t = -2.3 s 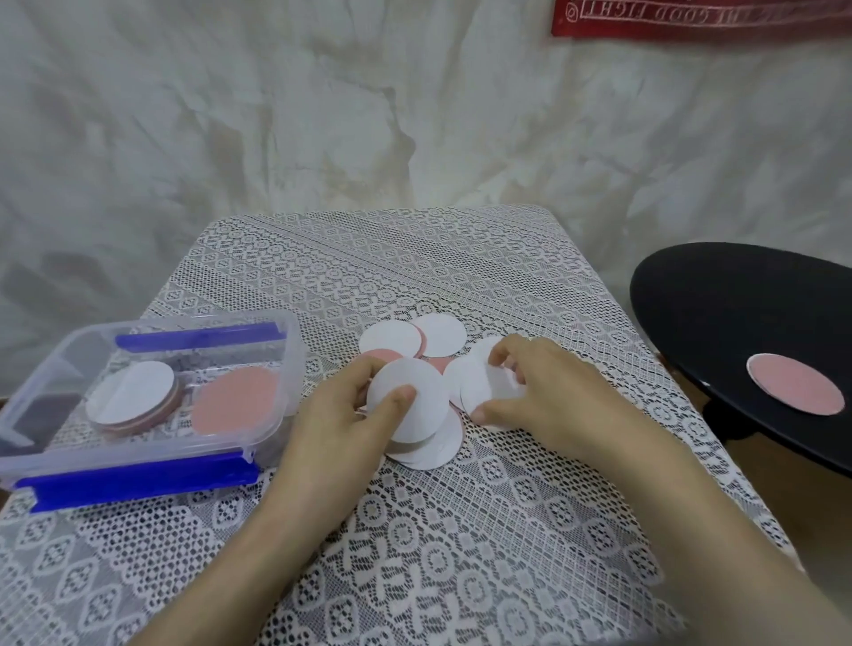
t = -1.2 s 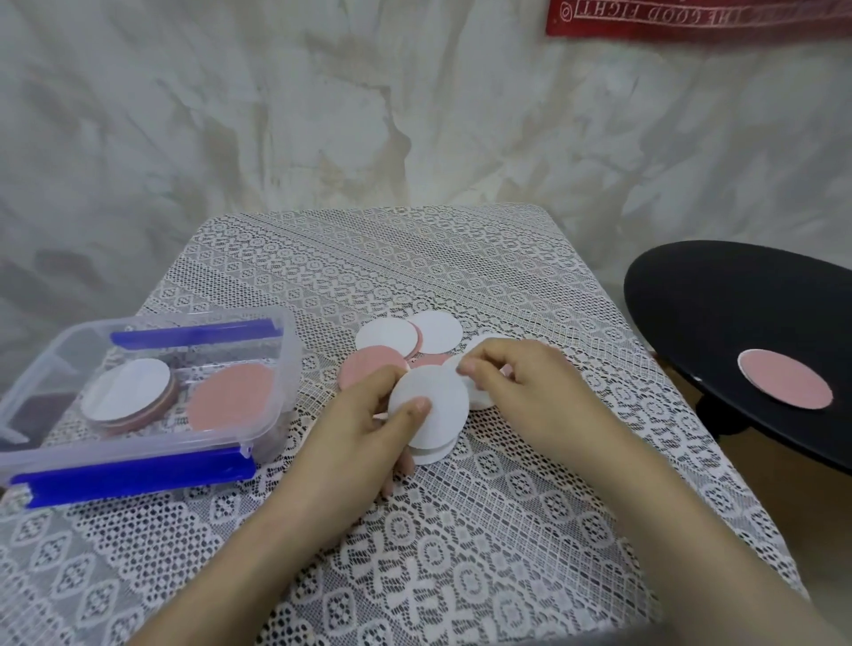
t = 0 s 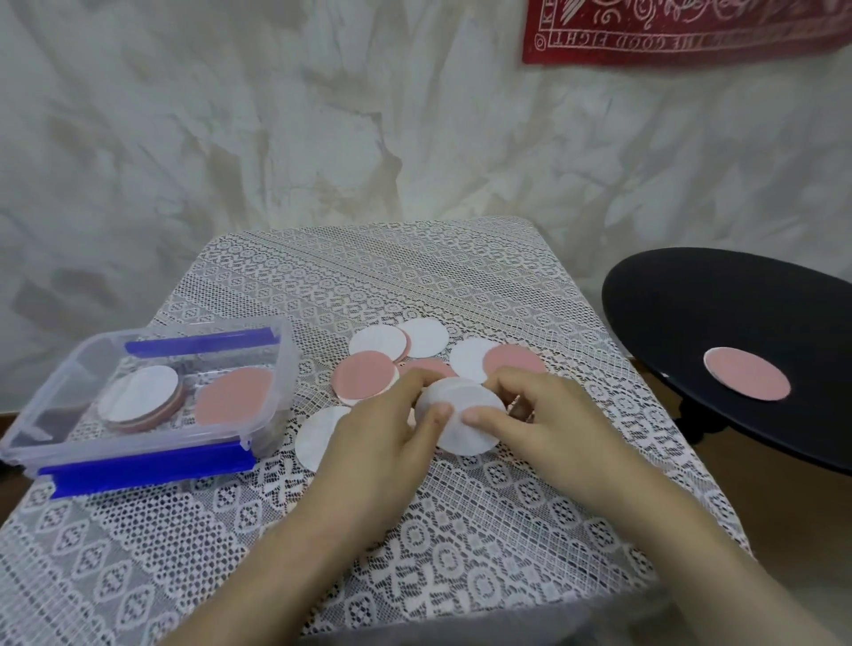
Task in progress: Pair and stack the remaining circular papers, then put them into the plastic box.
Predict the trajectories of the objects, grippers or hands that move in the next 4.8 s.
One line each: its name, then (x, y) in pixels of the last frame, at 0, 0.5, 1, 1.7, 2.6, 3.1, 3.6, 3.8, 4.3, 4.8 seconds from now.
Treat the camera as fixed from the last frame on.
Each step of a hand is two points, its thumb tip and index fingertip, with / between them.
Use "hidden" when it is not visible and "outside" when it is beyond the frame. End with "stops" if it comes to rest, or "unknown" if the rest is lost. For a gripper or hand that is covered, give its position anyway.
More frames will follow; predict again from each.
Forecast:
white paper circle: (459, 416) (469, 430) (479, 399) (397, 402) (112, 373) (106, 400) (123, 391) (129, 390) stops
left hand: (452, 401)/(462, 382) (464, 416)/(470, 405) (468, 411)/(473, 403) (398, 390)/(403, 387) (47, 398)/(49, 362) (27, 396)/(30, 351) (34, 405)/(31, 356) (43, 407)/(38, 359) (89, 398)/(83, 379) (305, 344)/(300, 326)
right hand: (465, 412)/(480, 424) (474, 423)/(485, 434) (480, 410)/(496, 424) (429, 398)/(420, 412) (157, 358)/(149, 361) (119, 401)/(146, 388) (136, 414)/(144, 381) (139, 414)/(150, 382) (133, 371)/(157, 355) (365, 326)/(365, 306)

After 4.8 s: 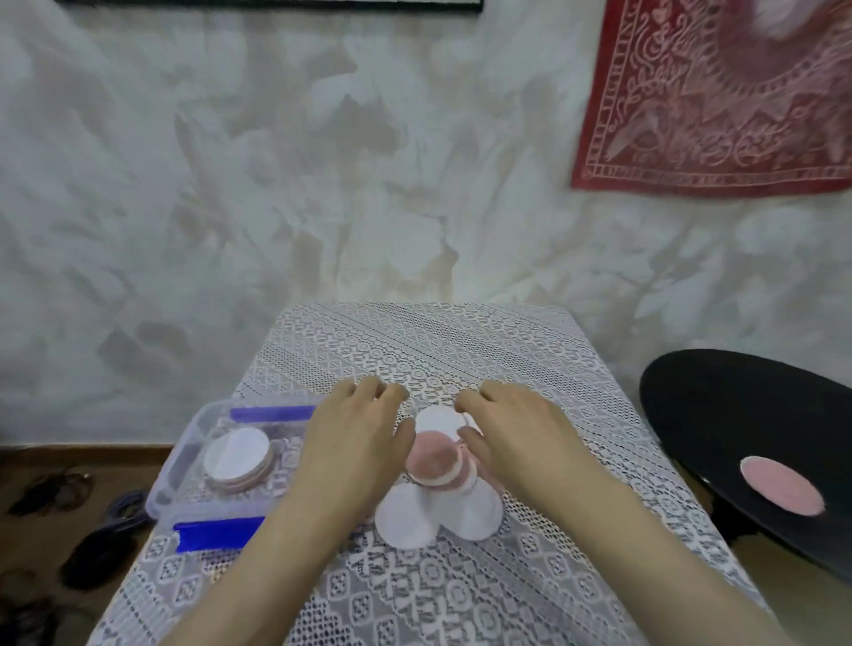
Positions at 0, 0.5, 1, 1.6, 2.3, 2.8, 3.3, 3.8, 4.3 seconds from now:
pink paper circle: (431, 456) (431, 456) (431, 456) (431, 456) (468, 456) (492, 456) (465, 489) (461, 493) (460, 477)
white paper circle: hidden hidden hidden hidden hidden hidden (479, 460) (485, 455) (517, 433)
left hand: (402, 424)/(396, 407) (469, 463)/(471, 449) (464, 490)/(464, 458) (483, 500)/(495, 463) (459, 500)/(461, 454) (471, 490)/(466, 450) (461, 476)/(461, 481) (453, 479)/(452, 486) (444, 461)/(458, 474)
right hand: (458, 417)/(455, 397) (527, 453)/(525, 436) (541, 463)/(539, 457) (524, 456)/(513, 450) (479, 460)/(493, 448) (518, 449)/(515, 465) (497, 453)/(491, 461) (494, 458)/(509, 451) (545, 426)/(545, 447)

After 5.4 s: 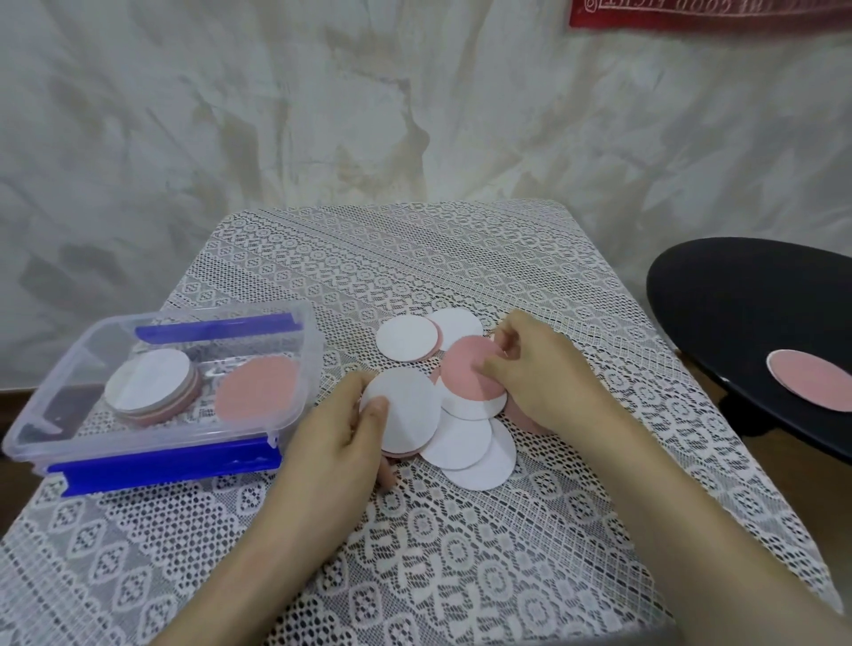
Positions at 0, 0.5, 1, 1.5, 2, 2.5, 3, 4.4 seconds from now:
white paper circle: (402, 409) (386, 430) hidden hidden hidden hidden hidden hidden
pink paper circle: (474, 368) (457, 394) (376, 487) (388, 463) (389, 462) (272, 410) (134, 376) (125, 379)
left hand: (378, 391)/(399, 395) (359, 410)/(387, 415) (384, 453)/(378, 449) (385, 454)/(396, 453) (382, 465)/(389, 461) (277, 413)/(280, 402) (54, 394)/(64, 356) (73, 389)/(57, 350)
right hand: (476, 356)/(499, 354) (480, 369)/(484, 374) (412, 467)/(435, 465) (403, 458)/(420, 460) (402, 471)/(420, 474) (323, 411)/(305, 421) (175, 352)/(158, 360) (150, 367)/(166, 343)

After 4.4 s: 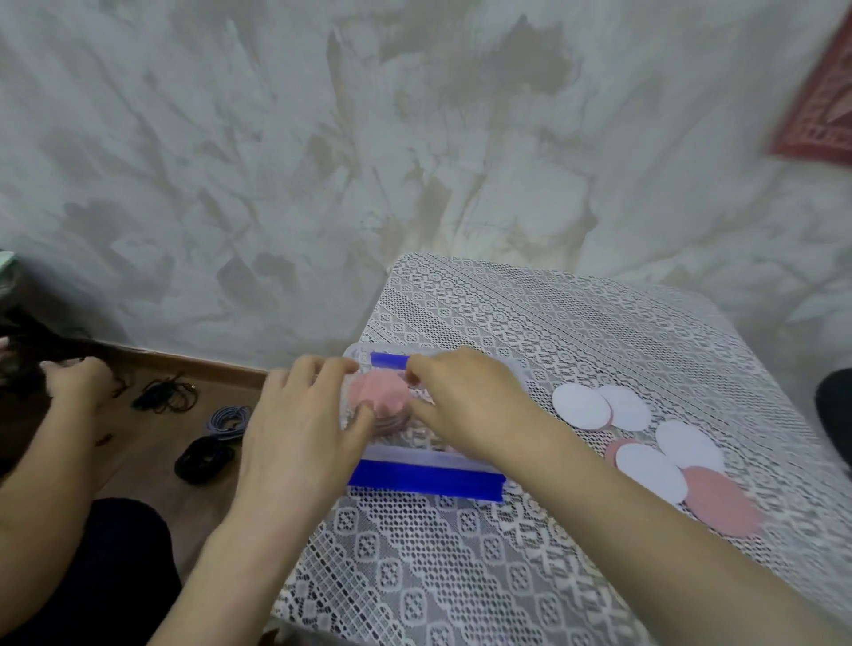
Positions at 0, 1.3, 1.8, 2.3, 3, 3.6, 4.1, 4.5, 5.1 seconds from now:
white paper circle: (651, 473) (651, 473) (682, 473) (658, 520) (628, 513) (628, 506) hidden hidden hidden
white paper circle: hidden hidden (651, 503) (653, 494) (655, 481) (653, 495) (616, 498) (615, 494) (627, 503)
white paper circle: hidden (663, 543) (663, 543) (663, 543) (663, 543) (663, 543) (659, 529) (669, 508) (654, 491)
left hand: (367, 400)/(351, 364) (680, 503)/(643, 445) (654, 506)/(638, 459) (669, 516)/(656, 490) (627, 490)/(622, 497) (622, 480)/(635, 478) (615, 484)/(622, 487) (617, 483)/(626, 477) (623, 477)/(649, 480)
right hand: (407, 391)/(412, 372) (691, 478)/(689, 460) (684, 461)/(708, 462) (665, 501)/(668, 512) (658, 477)/(678, 465) (668, 482)/(662, 478) (662, 524)/(658, 488) (674, 490)/(698, 492) (679, 486)/(671, 482)

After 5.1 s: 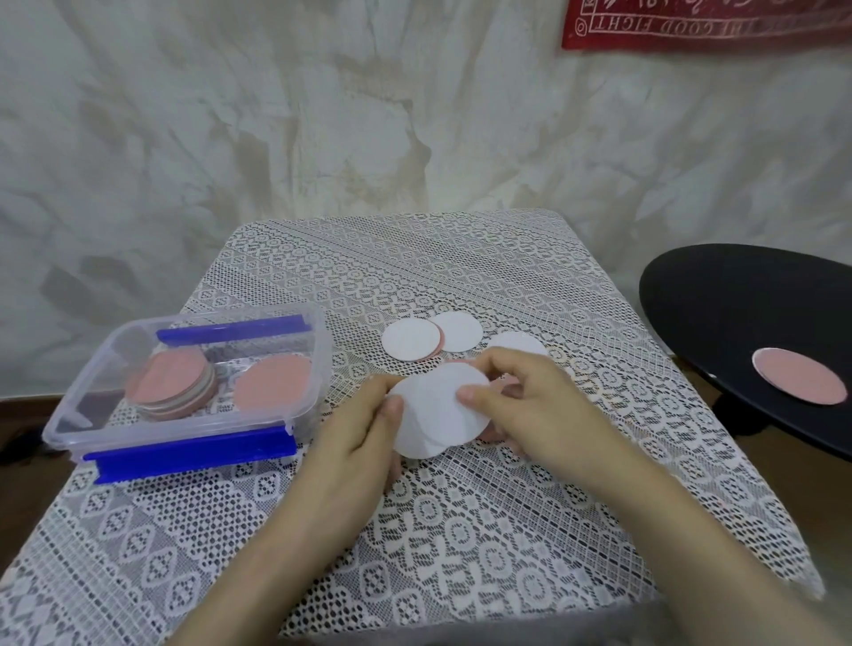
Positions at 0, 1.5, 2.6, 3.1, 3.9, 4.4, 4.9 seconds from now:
white paper circle: (451, 404) (379, 428) (167, 386) (163, 372) stops
left hand: (397, 396)/(424, 392) (372, 424)/(376, 427) (62, 391)/(62, 346) (59, 401)/(70, 351) (167, 347)/(163, 322) (401, 331)/(386, 308) (441, 394)/(435, 371)
right hand: (460, 391)/(454, 389) (404, 417)/(405, 431) (169, 360)/(172, 340) (159, 395)/(173, 354) (190, 357)/(223, 331) (424, 327)/(436, 299) (486, 379)/(496, 360)

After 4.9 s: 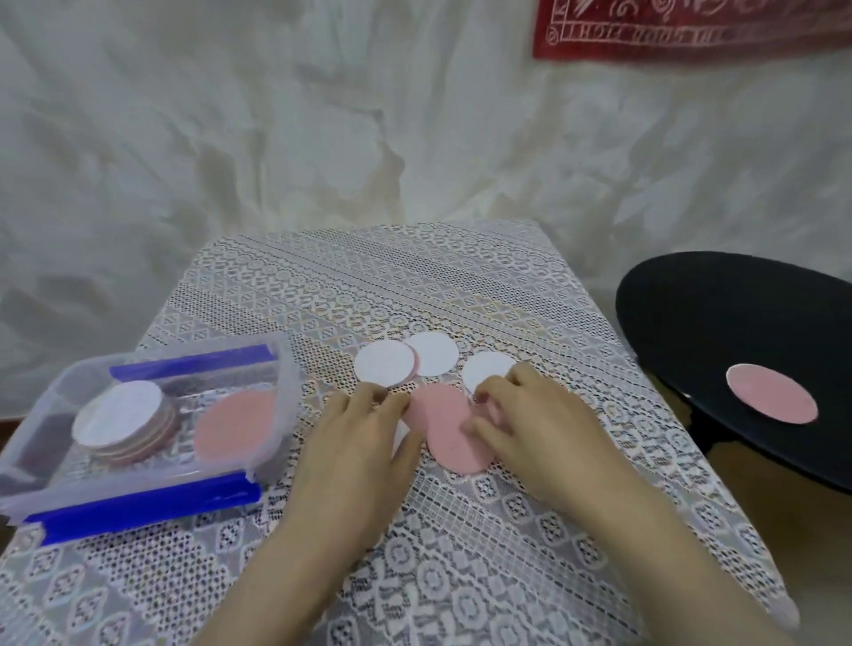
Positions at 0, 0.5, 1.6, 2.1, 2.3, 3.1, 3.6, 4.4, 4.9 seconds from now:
pink paper circle: (462, 442) (462, 442) (445, 455) (383, 479) (377, 478) (386, 463) hidden hidden hidden
white paper circle: (398, 433) (398, 433) (398, 433) (398, 433) (398, 433) (436, 445) (366, 487) (373, 480) hidden
white paper circle: hidden hidden hidden hidden hidden (374, 439) (374, 439) (433, 409) (426, 475)
left hand: (415, 430)/(409, 404) (409, 458)/(392, 413) (423, 466)/(420, 434) (365, 461)/(360, 478) (359, 462)/(355, 474) (360, 449)/(386, 452) (351, 469)/(365, 462) (357, 459)/(375, 459) (413, 443)/(427, 436)
right hand: (460, 414)/(471, 390) (449, 458)/(467, 405) (452, 439)/(482, 461) (414, 429)/(405, 405) (400, 438)/(396, 402) (450, 421)/(448, 440) (406, 420)/(406, 421) (457, 384)/(458, 398) (439, 450)/(443, 447)

